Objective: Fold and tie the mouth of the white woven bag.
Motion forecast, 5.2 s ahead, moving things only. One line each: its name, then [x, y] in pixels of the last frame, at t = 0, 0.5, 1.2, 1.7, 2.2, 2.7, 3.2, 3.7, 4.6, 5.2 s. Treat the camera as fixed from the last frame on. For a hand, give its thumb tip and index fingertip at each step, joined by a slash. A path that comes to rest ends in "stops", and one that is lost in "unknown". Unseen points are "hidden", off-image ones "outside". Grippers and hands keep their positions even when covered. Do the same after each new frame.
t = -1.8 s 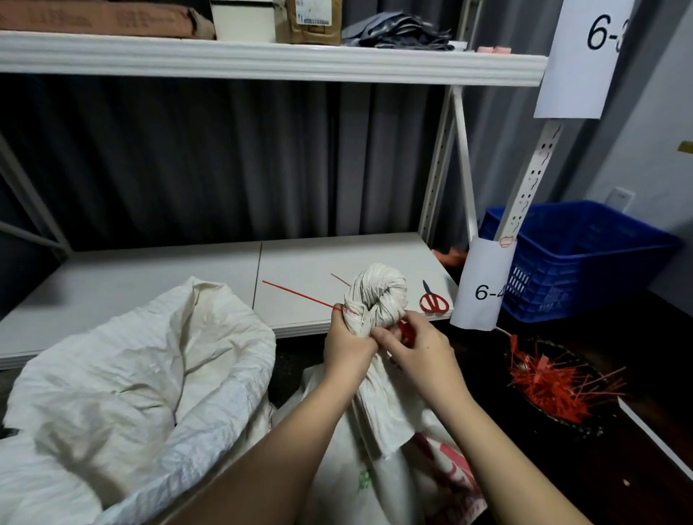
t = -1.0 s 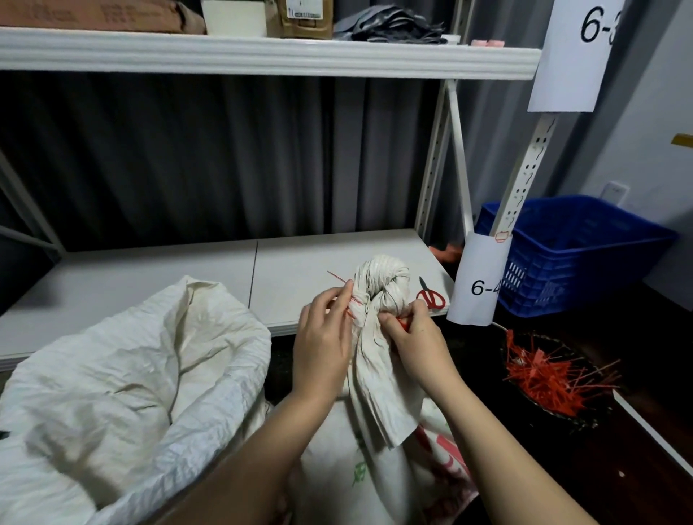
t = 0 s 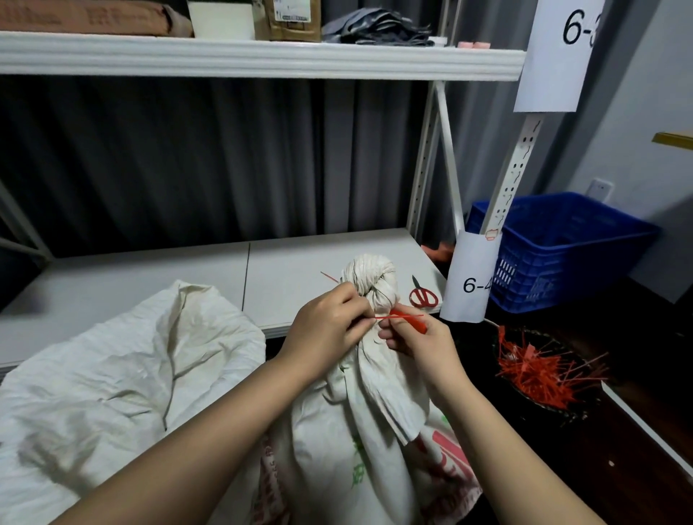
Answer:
red zip tie: [405, 318] [409, 316] [411, 309] [419, 311] [423, 308] [422, 308] [423, 309] [421, 307] [412, 309] [403, 315]
left hand: [372, 317]/[366, 318] [366, 334]/[366, 326] [371, 304]/[373, 302] [379, 333]/[378, 327] [388, 323]/[407, 310] [385, 319]/[392, 317] [385, 319]/[391, 317] [386, 318]/[390, 316] [383, 314]/[387, 314] [378, 325]/[380, 322]
right hand: [391, 318]/[384, 305] [398, 314]/[399, 301] [416, 308]/[406, 303] [413, 307]/[412, 301] [416, 305]/[410, 297] [427, 305]/[410, 299] [428, 308]/[411, 299] [428, 304]/[410, 297] [421, 310]/[401, 307] [417, 312]/[393, 309]

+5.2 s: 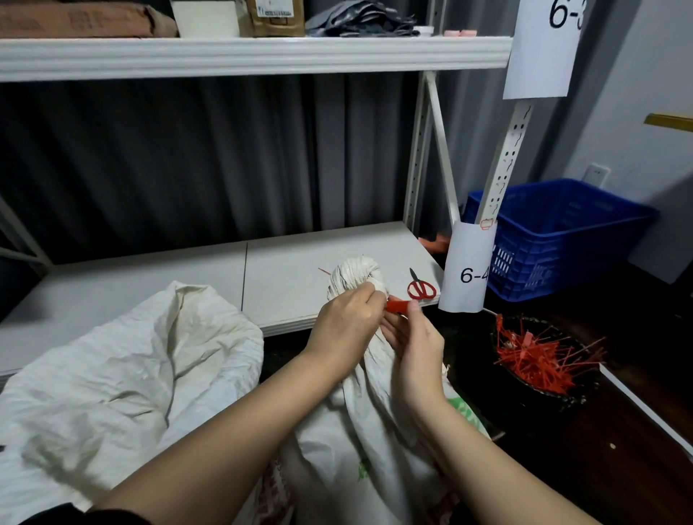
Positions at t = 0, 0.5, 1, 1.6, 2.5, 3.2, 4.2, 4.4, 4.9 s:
red zip tie: [396, 306] [394, 309] [395, 308] [384, 305] [366, 308] [357, 301] [349, 306] [351, 306] [358, 305]
left hand: [372, 317]/[373, 314] [373, 318]/[371, 312] [368, 309]/[363, 311] [374, 321]/[366, 306] [364, 301]/[362, 322] [359, 299]/[352, 308] [352, 299]/[348, 312] [356, 300]/[354, 316] [362, 301]/[358, 312]
right hand: [409, 303]/[386, 301] [388, 308]/[384, 302] [390, 305]/[385, 301] [387, 301]/[383, 312] [388, 303]/[390, 308] [376, 304]/[376, 301] [366, 303]/[370, 308] [366, 305]/[366, 303] [378, 302]/[381, 306]

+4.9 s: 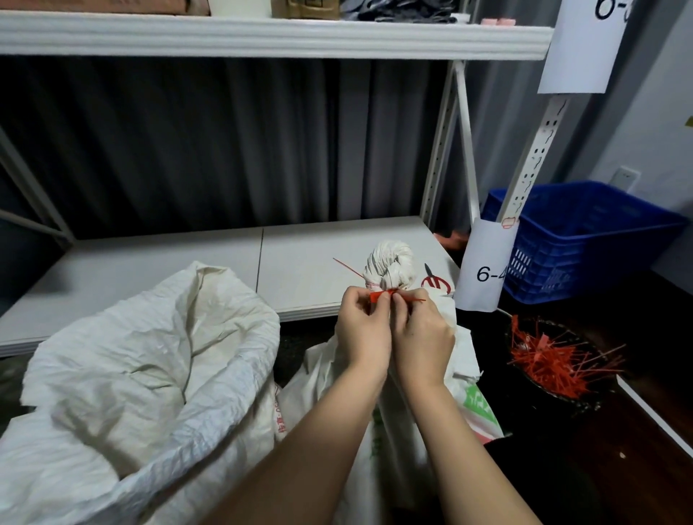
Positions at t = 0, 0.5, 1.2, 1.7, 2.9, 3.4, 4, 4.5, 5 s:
white woven bag with red and green print: [388, 413] [387, 415] [387, 416] [389, 419] [387, 416] [404, 360] [387, 342] [396, 348] [388, 414]
red zip tie: [379, 296] [373, 296] [373, 304] [373, 327] [365, 327] [359, 299] [354, 306] [357, 302] [341, 323]
red-handled scissors: [434, 280] [434, 280] [434, 280] [434, 280] [434, 280] [434, 280] [432, 281] [422, 267] [384, 313]
left hand: [382, 291]/[379, 302] [380, 291]/[372, 300] [368, 303]/[361, 318] [368, 326]/[364, 330] [378, 334]/[379, 337] [373, 297]/[378, 305] [371, 301]/[376, 308] [366, 301]/[376, 304] [363, 332]/[368, 330]
right hand: [399, 293]/[402, 298] [396, 290]/[399, 294] [397, 306]/[390, 306] [392, 333]/[390, 333] [388, 322]/[385, 337] [441, 287]/[443, 291] [437, 296]/[437, 287] [417, 280]/[421, 282] [404, 299]/[388, 341]

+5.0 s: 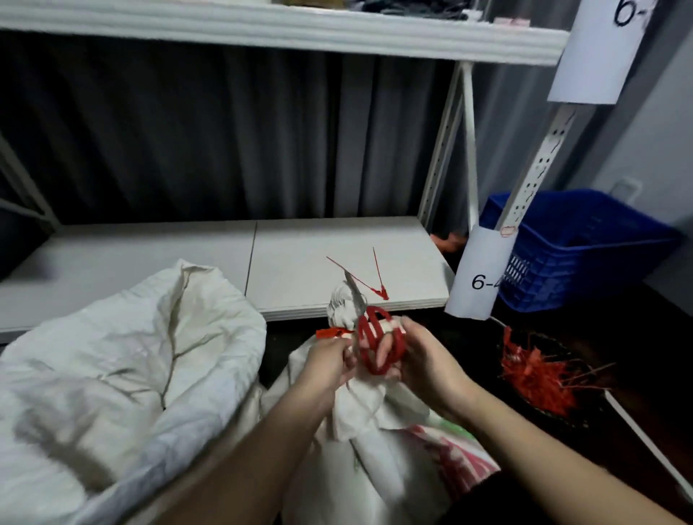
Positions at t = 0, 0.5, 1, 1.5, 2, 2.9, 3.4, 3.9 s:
white woven bag with red and green print: [374, 433] [365, 434] [368, 436] [376, 435] [377, 437] [373, 432] [379, 386] [379, 386]
red zip tie: [330, 332] [320, 353] [312, 368] [313, 370] [309, 366] [300, 357] stops
red-handled scissors: [375, 330] [366, 418] [398, 406] [376, 375] [370, 372] [378, 367] [476, 325] [591, 357]
left hand: [352, 345]/[357, 344] [336, 371]/[339, 376] [327, 389]/[329, 394] [328, 396]/[331, 406] [325, 389]/[327, 399] [324, 380]/[333, 387] [441, 310]/[441, 311] [550, 343]/[557, 339]
right hand: [396, 316]/[377, 360] [351, 436]/[368, 428] [355, 409]/[396, 422] [348, 376]/[378, 395] [342, 383]/[378, 388] [348, 377]/[380, 379] [436, 331]/[443, 327] [557, 362]/[572, 363]

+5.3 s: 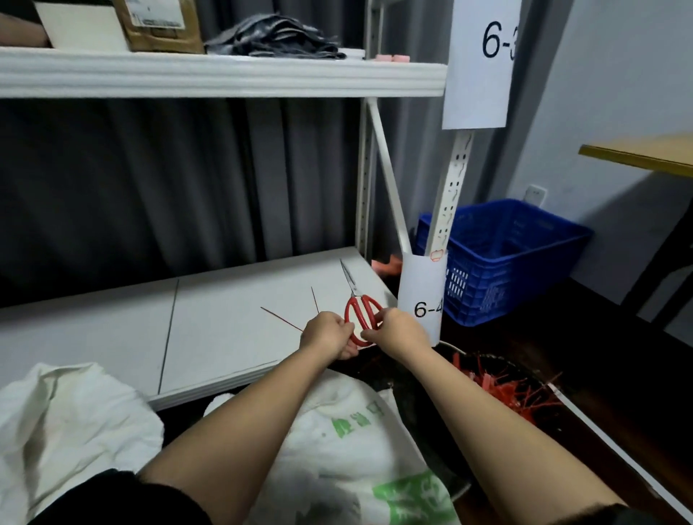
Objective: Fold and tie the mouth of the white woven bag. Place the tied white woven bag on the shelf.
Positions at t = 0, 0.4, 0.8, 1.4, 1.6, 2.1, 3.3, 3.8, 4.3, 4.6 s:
white woven bag with red and green print: [346, 455] [346, 455] [346, 455] [346, 455] [346, 455] [346, 455] [326, 473] [306, 405] [254, 313] [181, 287]
red zip tie: [202, 474] [202, 474] [202, 474] [202, 474] [202, 474] [202, 474] [241, 385] [96, 200] outside outside
red-handled scissors: [360, 310] [358, 314] [356, 326] [362, 325] [359, 324] [359, 331] stops
left hand: [348, 323]/[351, 337] [337, 326]/[333, 324] [320, 338]/[318, 336] [318, 344]/[317, 343] [316, 341]/[315, 343] [166, 320]/[174, 329] [80, 473]/[94, 455] outside [179, 348]/[199, 358] [129, 294]/[137, 310]
right hand: [362, 329]/[378, 324] [359, 323]/[370, 326] [361, 330]/[370, 331] [354, 338]/[367, 334] [363, 333]/[372, 328] [210, 334]/[206, 343] [265, 401]/[291, 385] [175, 217]/[202, 176] outside outside

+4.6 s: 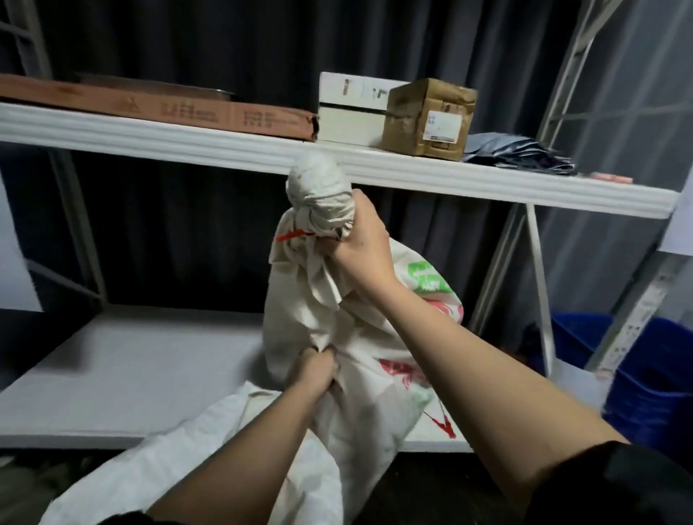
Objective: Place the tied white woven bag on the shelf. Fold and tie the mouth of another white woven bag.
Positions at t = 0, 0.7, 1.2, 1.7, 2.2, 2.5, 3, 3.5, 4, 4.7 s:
white woven bag with red and green print: [352, 341] [193, 343] [181, 359] [193, 354] [104, 326] [101, 325] stops
red zip tie: [292, 235] [155, 235] [138, 251] [141, 267] hidden hidden hidden hidden hidden hidden
white woven bag with red lettering: [206, 471] [206, 471] [206, 471] [206, 471] [206, 471] [206, 471] [206, 471] outside outside outside
left hand: [337, 345]/[334, 359] [135, 308]/[145, 309] [136, 367]/[101, 355] [148, 390]/[125, 335] [98, 359]/[68, 322] [93, 363]/[99, 329] [106, 374]/[96, 354] outside/[70, 511] outside outside
right hand: [318, 236]/[330, 211] [163, 248]/[183, 224] [149, 260]/[202, 236] [193, 340]/[201, 357] [140, 308]/[125, 320] [144, 305]/[149, 314] [157, 343]/[160, 349] [148, 475]/[152, 484] outside outside/[183, 493]

